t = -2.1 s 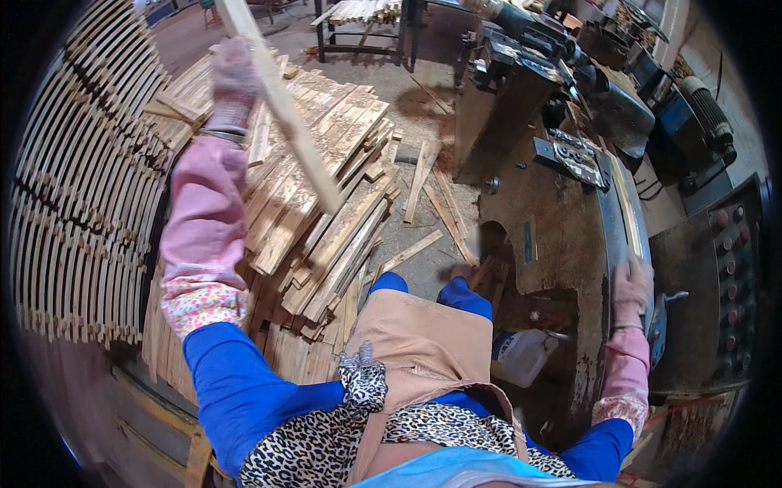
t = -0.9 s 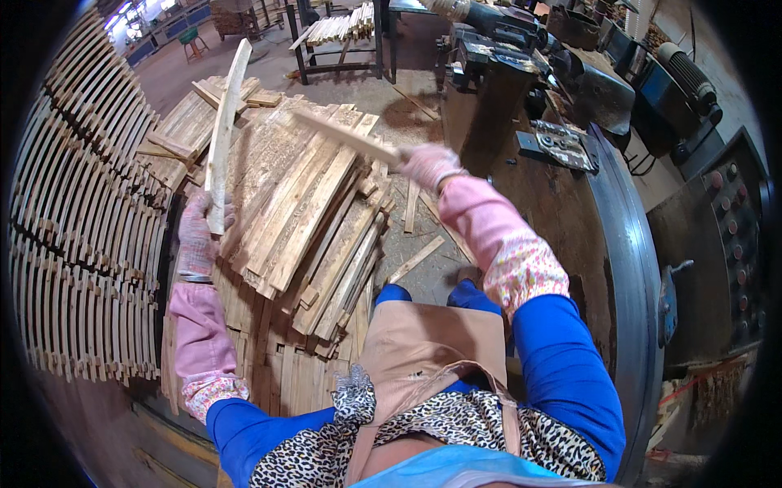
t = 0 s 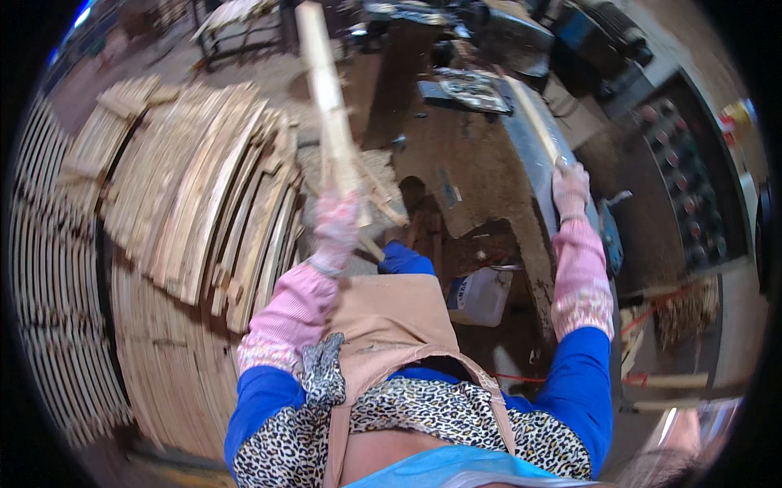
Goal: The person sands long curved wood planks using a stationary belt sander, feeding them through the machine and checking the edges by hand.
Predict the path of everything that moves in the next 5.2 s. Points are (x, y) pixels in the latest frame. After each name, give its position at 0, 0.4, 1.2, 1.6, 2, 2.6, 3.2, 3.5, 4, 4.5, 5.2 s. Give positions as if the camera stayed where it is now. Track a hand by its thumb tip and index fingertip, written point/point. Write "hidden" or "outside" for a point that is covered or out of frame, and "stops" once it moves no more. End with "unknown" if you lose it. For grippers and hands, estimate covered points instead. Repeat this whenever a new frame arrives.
curved wood plank: (328, 104) (499, 114) (536, 129) hidden hidden hidden hidden hidden hidden hidden hidden
curved wood plank: hidden hidden (262, 141) (532, 135) (534, 112) (530, 101) hidden hidden hidden hidden hidden
pair of curved wood planks: hidden hidden hidden hidden (243, 100) (510, 116) (549, 92) (542, 123) (544, 138) (538, 111) hidden
pair of curved wood planks: hidden hidden hidden hidden hidden (197, 173) (197, 173) (197, 173) (223, 124) (423, 64) (559, 94)
left hand: (352, 196)/(357, 185) (418, 219)/(406, 191) (286, 137)/(284, 132) (256, 169)/(244, 141) (227, 167)/(216, 144) (412, 124)/(395, 103) (332, 138)/(315, 122) (212, 168)/(205, 150) (196, 179)/(191, 165) (437, 82)/(433, 78) (361, 143)/(358, 137)
right hand: (558, 174)/(560, 166) (523, 171)/(520, 159) (493, 121)/(492, 112) (554, 198)/(554, 185) (544, 146)/(547, 146) (534, 226)/(551, 191) (564, 155)/(579, 140) (569, 211)/(577, 193) (573, 209)/(580, 196) (461, 186)/(474, 138) (570, 178)/(585, 159)

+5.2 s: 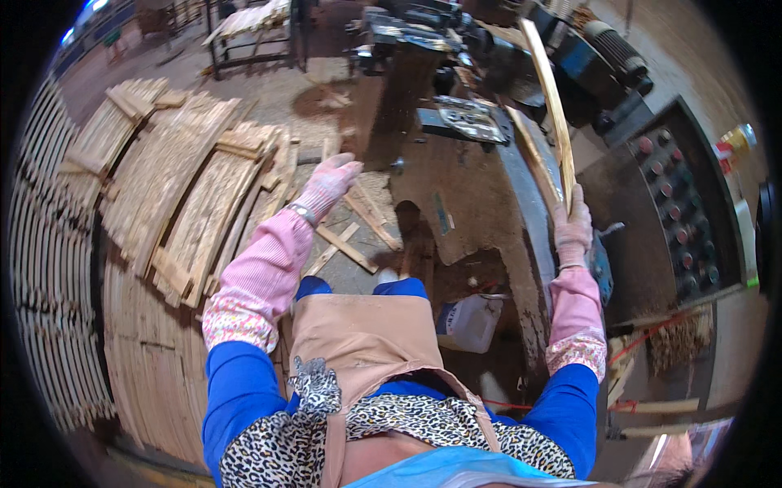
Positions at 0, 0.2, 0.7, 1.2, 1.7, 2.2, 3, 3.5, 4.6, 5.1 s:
pair of curved wood planks: (553, 122) (548, 122) (556, 226) (538, 167) (529, 143) hidden hidden hidden hidden hidden
pair of curved wood planks: (189, 177) (189, 177) (189, 177) (226, 130) (418, 95) (565, 203) (559, 247) (531, 150) hidden hidden
pair of curved wood planks: hidden hidden hidden hidden (172, 181) (172, 181) (182, 162) (241, 119) (539, 111) (563, 243)
pair of curved wood planks: (172, 271) (172, 271) (172, 271) (172, 271) (172, 271) (172, 271) (172, 271) (172, 271) (174, 271) (299, 230)
left hand: (355, 167)/(352, 160) (326, 152)/(311, 138) (174, 200)/(167, 172) (180, 191)/(172, 173) (437, 106)/(429, 105) (363, 179)/(352, 167) (152, 215)/(145, 192) (265, 147)/(259, 152) (160, 261)/(164, 242) (340, 231)/(331, 208)
right hand: (561, 206)/(577, 187) (564, 207)/(574, 191) (574, 336)/(587, 317) (563, 242)/(566, 235) (456, 212)/(469, 166) (574, 297)/(590, 274) (577, 336)/(590, 317) (541, 199)/(544, 185) (549, 181)/(564, 162) (579, 337)/(588, 321)

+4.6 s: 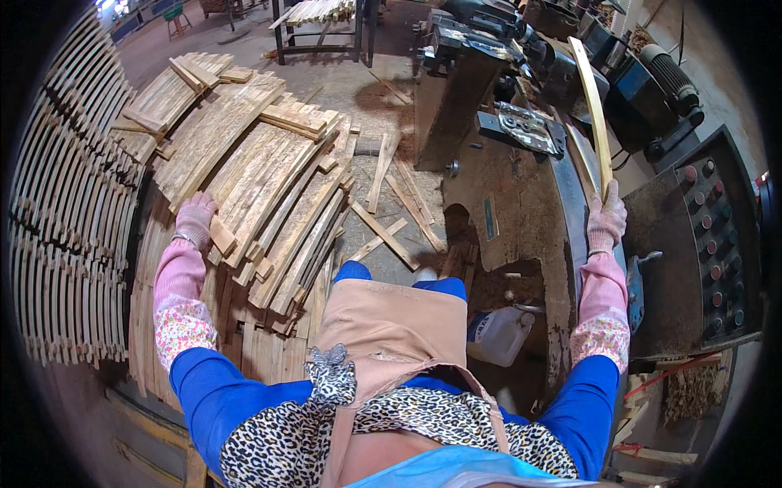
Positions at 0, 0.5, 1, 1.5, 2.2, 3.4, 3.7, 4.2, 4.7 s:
pair of curved wood planks: (593, 128) (602, 265) (586, 163) hidden hidden hidden hidden hidden hidden
pair of curved wood planks: (220, 233) (353, 204) (441, 112) (593, 210) (584, 129) (567, 140) hidden hidden hidden
pair of curved wood planks: hidden (282, 134) (282, 134) (282, 134) (288, 137) (424, 72) (604, 253) (595, 129) (597, 238)
pair of curved wood planks: hidden (235, 134) (235, 134) (235, 134) (235, 134) (235, 134) (235, 134) (248, 121) (241, 123)
left hand: (207, 222)/(214, 205) (390, 218)/(384, 195) (384, 6)/(388, 10) (404, 109)/(381, 86) (261, 180)/(261, 151) (458, 99)/(449, 88) (252, 141)/(238, 131) (219, 178)/(207, 170) (222, 175)/(208, 177)
right hand: (596, 201)/(613, 184) (602, 364)/(614, 349) (570, 197)/(581, 180) (588, 329)/(611, 301) (592, 211)/(608, 195) (487, 212)/(508, 173) (592, 350)/(621, 326) (592, 206)/(608, 194) (604, 338)/(621, 320)

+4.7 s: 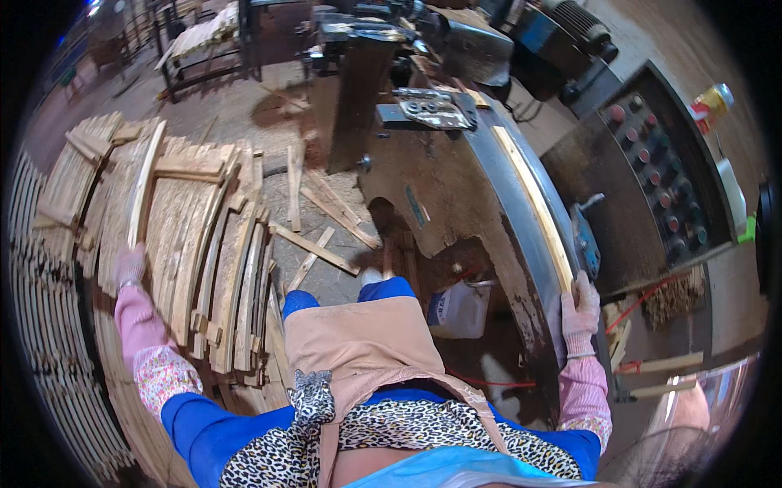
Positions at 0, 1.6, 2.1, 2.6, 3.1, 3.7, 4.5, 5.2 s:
pair of curved wood planks: (144, 185) (516, 124) (531, 188) (501, 138) hidden hidden hidden hidden
pair of curved wood planks: (189, 170) (175, 177) (236, 208) (277, 278) (345, 274) (542, 183) (550, 230) (503, 135)
pair of curved wood planks: hidden hidden hidden (154, 309) (154, 309) (181, 301) (189, 287) (195, 192)
left hand: (143, 242)/(131, 247) (210, 177)/(209, 177) (295, 230)/(293, 218) (352, 309)/(354, 294) (196, 290)/(182, 255) (193, 292)/(175, 253) (187, 293)/(175, 254) (122, 57)/(134, 50)
right hand: (568, 294)/(581, 273) (535, 214)/(547, 190) (569, 278)/(574, 263) (383, 238)/(374, 219) (440, 322)/(424, 301) (562, 273)/(583, 249) (576, 340)/(584, 326) (511, 178)/(515, 171)

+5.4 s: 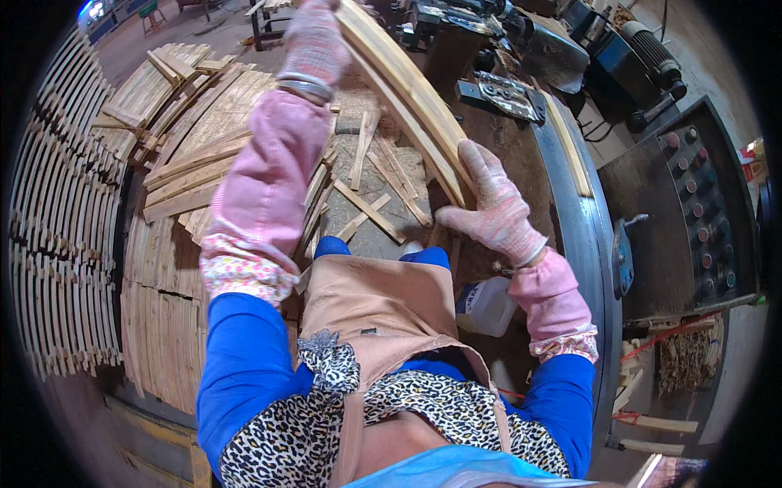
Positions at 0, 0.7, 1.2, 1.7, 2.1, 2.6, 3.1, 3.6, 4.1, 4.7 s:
pair of curved wood planks: (403, 98) (596, 176) (582, 140) (577, 165) (570, 144) hidden hidden hidden hidden hidden
pair of curved wood planks: (195, 198) (195, 198) (232, 181) (253, 94) (354, 83) (584, 226) (578, 100) (588, 218) (560, 119) hidden
pair of curved wood planks: (195, 178) (195, 178) (195, 178) (195, 178) (195, 178) (195, 178) (230, 155) (234, 149) (255, 58) (520, 130)
left hand: outside (282, 204)/(273, 163) (246, 197)/(243, 153) (237, 122)/(234, 84) outside (311, 121)/(293, 95) (273, 162)/(269, 124) (259, 147)/(260, 112) unknown
right hand: (451, 201)/(464, 147) (597, 262)/(616, 246) (591, 231)/(603, 215) (593, 240)/(604, 225) (453, 190)/(469, 135) (586, 342)/(608, 324) (591, 175)/(606, 160) (595, 322)/(605, 310) (544, 172)/(553, 154) (562, 268)/(586, 236)

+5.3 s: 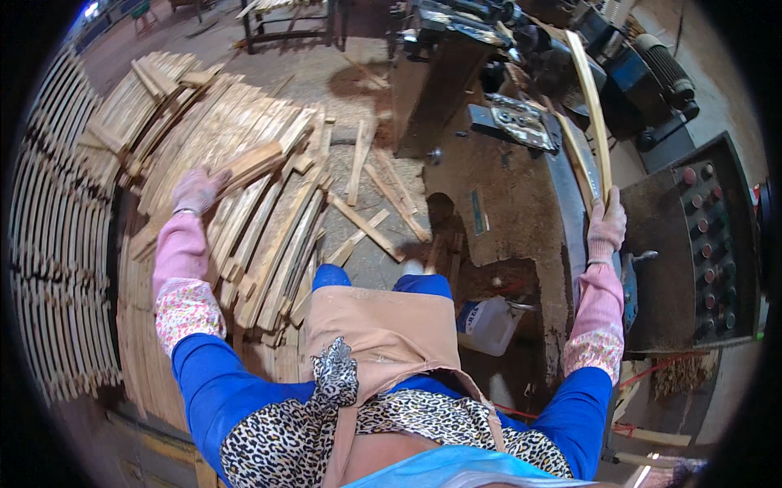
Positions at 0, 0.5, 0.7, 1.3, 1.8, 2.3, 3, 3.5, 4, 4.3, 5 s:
pair of curved wood planks: (590, 128) (584, 237) (587, 238) (600, 102) (587, 214) (577, 150) hidden hidden hidden hidden hidden
bunch of curved wood planks: (214, 189) (229, 187) (238, 176) (243, 168) (235, 168) (226, 171) (417, 201) (362, 169) (593, 234) (634, 135) (602, 217)
curved wood plank: hidden hidden hidden hidden hidden hidden (586, 214) (576, 175) hidden hidden hidden
left hand: (229, 174)/(209, 172) (208, 231)/(190, 204) (211, 224)/(193, 203) (222, 219)/(204, 197) (215, 218)/(203, 200) (231, 141)/(230, 137) (394, 155)/(401, 148) (367, 136)/(374, 137) (397, 260)/(393, 249) (348, 267)/(342, 254) (315, 310)/(316, 301)
right hand: (598, 203)/(615, 189) (596, 341)/(608, 326) (595, 341)/(610, 325) (585, 164)/(605, 155) (598, 304)/(608, 290) (545, 174)/(550, 161) (589, 288)/(600, 276) (476, 228)/(480, 187) (594, 354)/(614, 331) (608, 225)/(631, 211) (611, 311)/(626, 293)

